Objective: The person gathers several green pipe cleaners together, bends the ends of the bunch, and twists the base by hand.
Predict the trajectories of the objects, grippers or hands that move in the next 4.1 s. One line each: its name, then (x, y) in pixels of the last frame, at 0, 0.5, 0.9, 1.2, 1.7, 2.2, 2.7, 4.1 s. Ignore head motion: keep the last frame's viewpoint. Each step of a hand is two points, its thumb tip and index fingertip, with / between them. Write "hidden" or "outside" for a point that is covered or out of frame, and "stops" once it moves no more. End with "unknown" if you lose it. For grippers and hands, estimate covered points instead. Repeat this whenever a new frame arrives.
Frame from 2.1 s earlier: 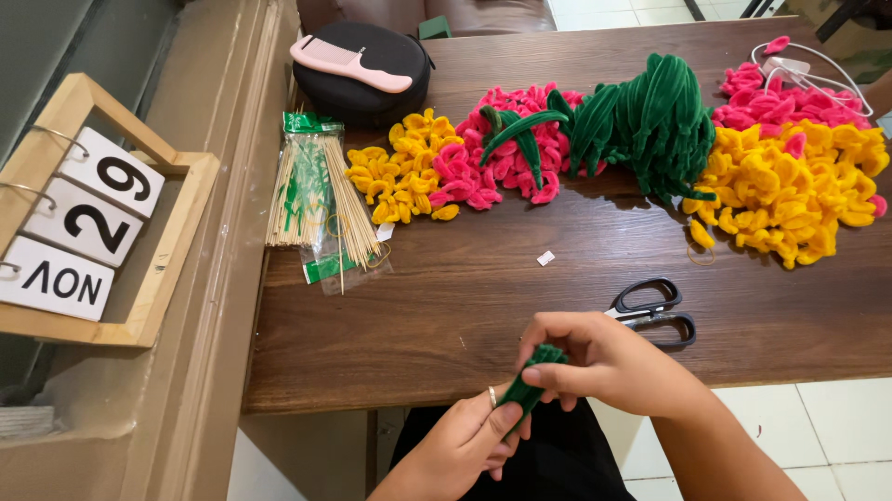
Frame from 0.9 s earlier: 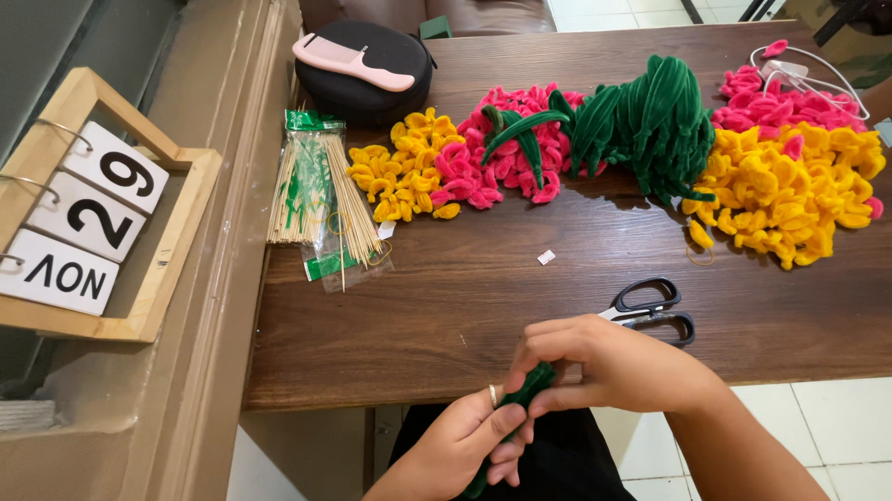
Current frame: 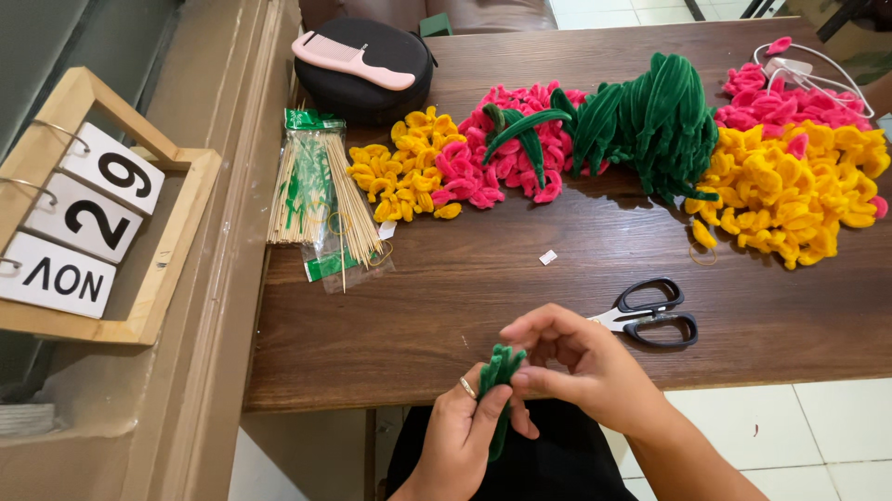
bunch of green pipe cleaners: (498, 397) (513, 389) (510, 392) (514, 394) (496, 403) (506, 384) (511, 395) (514, 379)
left hand: (505, 386)/(525, 359) (520, 396)/(521, 418) (513, 406)/(531, 369) (502, 418)/(518, 399) (498, 413)/(503, 444) (521, 424)/(523, 404) (525, 378)/(536, 397) (567, 400)/(583, 378)
right hand: (515, 379)/(508, 342) (515, 402)/(493, 361) (511, 391)/(505, 387) (488, 412)/(519, 383) (474, 397)/(515, 388) (466, 392)/(519, 380) (505, 351)/(517, 324) (532, 406)/(525, 470)

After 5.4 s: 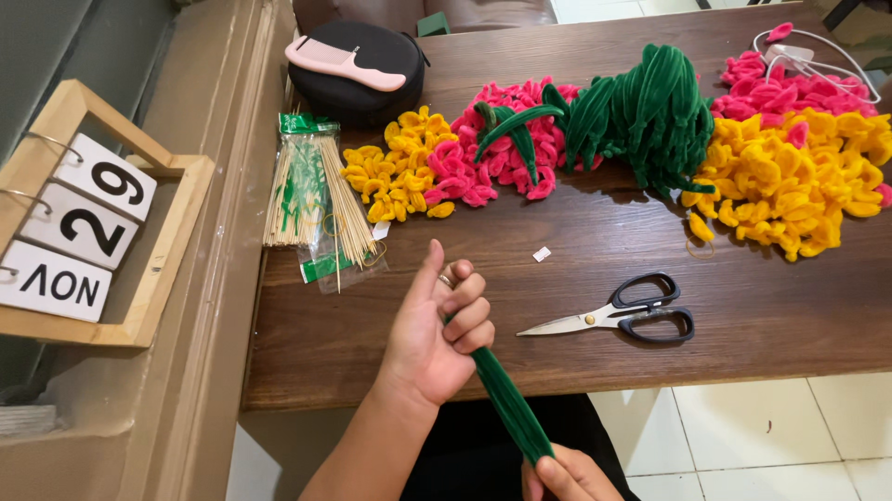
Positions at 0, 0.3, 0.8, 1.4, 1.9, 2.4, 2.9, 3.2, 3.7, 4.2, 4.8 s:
bunch of green pipe cleaners: (505, 397) (502, 395) (505, 389) (522, 378) (518, 393) (507, 396) (504, 399) (499, 407) (508, 395) (508, 391) (483, 396)
left hand: (437, 240)/(462, 273) (440, 251)/(471, 276) (458, 270)/(491, 297) (522, 387)/(554, 357) (522, 389)/(552, 407) (512, 386)/(520, 421) (515, 395)/(538, 424) (515, 403)/(531, 441) (514, 403)/(526, 432) (511, 398)/(515, 434) (489, 384)/(510, 416)
right hand: (539, 459)/(537, 499) (526, 460)/(511, 486) (511, 411)/(491, 436) (528, 398)/(502, 403) (519, 416)/(517, 459) (526, 398)/(530, 376) (518, 387)/(502, 362) (513, 399)/(495, 378) (511, 385)/(511, 388) (522, 372)/(513, 361) (522, 362)/(529, 356)

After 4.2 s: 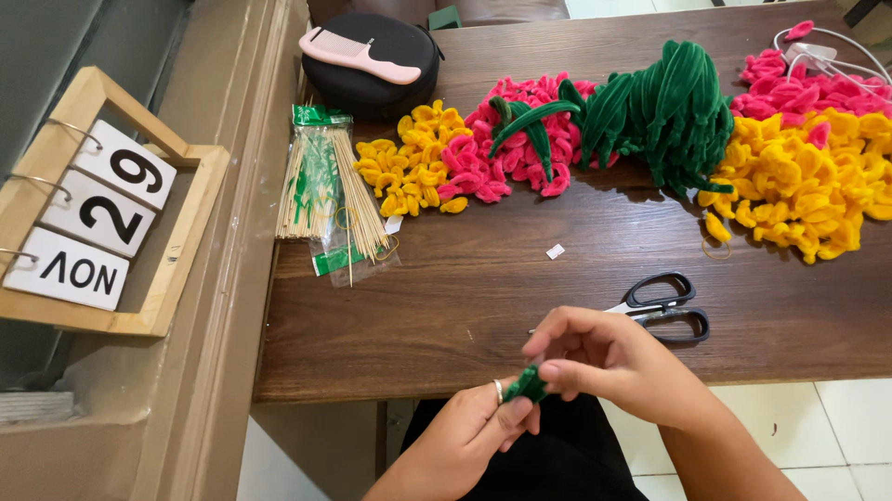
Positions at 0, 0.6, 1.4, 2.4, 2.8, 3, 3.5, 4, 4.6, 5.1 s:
bunch of green pipe cleaners: (524, 390) (498, 394) (509, 417) (546, 418) (540, 385) (534, 372) (537, 433) (502, 366) (524, 420) (541, 440)
left hand: (527, 397)/(530, 433) (505, 382)/(525, 415) (521, 408)/(533, 445) (554, 429)/(561, 466) (542, 406)/(530, 412) (536, 393)/(534, 403) (541, 432)/(558, 486) (497, 371)/(520, 403) (516, 401)/(542, 445) (547, 435)/(566, 472)
right hand: (539, 371)/(528, 359) (537, 361)/(544, 355) (549, 420)/(538, 418) (549, 431)/(545, 420) (537, 394)/(550, 391) (531, 378)/(541, 380) (546, 373)/(517, 407) (518, 364)/(521, 365) (549, 414)/(543, 402) (554, 452)/(543, 439)

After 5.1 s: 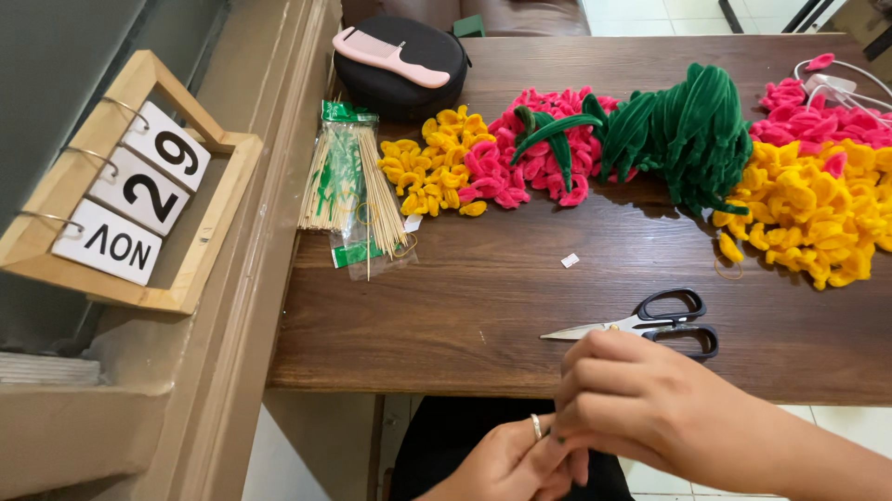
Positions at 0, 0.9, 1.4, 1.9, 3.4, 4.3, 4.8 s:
bunch of green pipe cleaners: (557, 440) (568, 414) (583, 442) (574, 433) (559, 411) (539, 382) (528, 366)
left hand: (562, 436)/(576, 475) (574, 431)/(574, 448) (580, 457)/(596, 498) (582, 444)/(606, 485) (553, 408)/(563, 456) (552, 389)/(552, 409) (479, 379)/(479, 362)
right hand: (575, 449)/(562, 438) (571, 422)/(579, 419) (599, 448)/(573, 442) (581, 433)/(577, 427) (577, 400)/(545, 397) (549, 368)/(552, 371) (588, 357)/(588, 349)

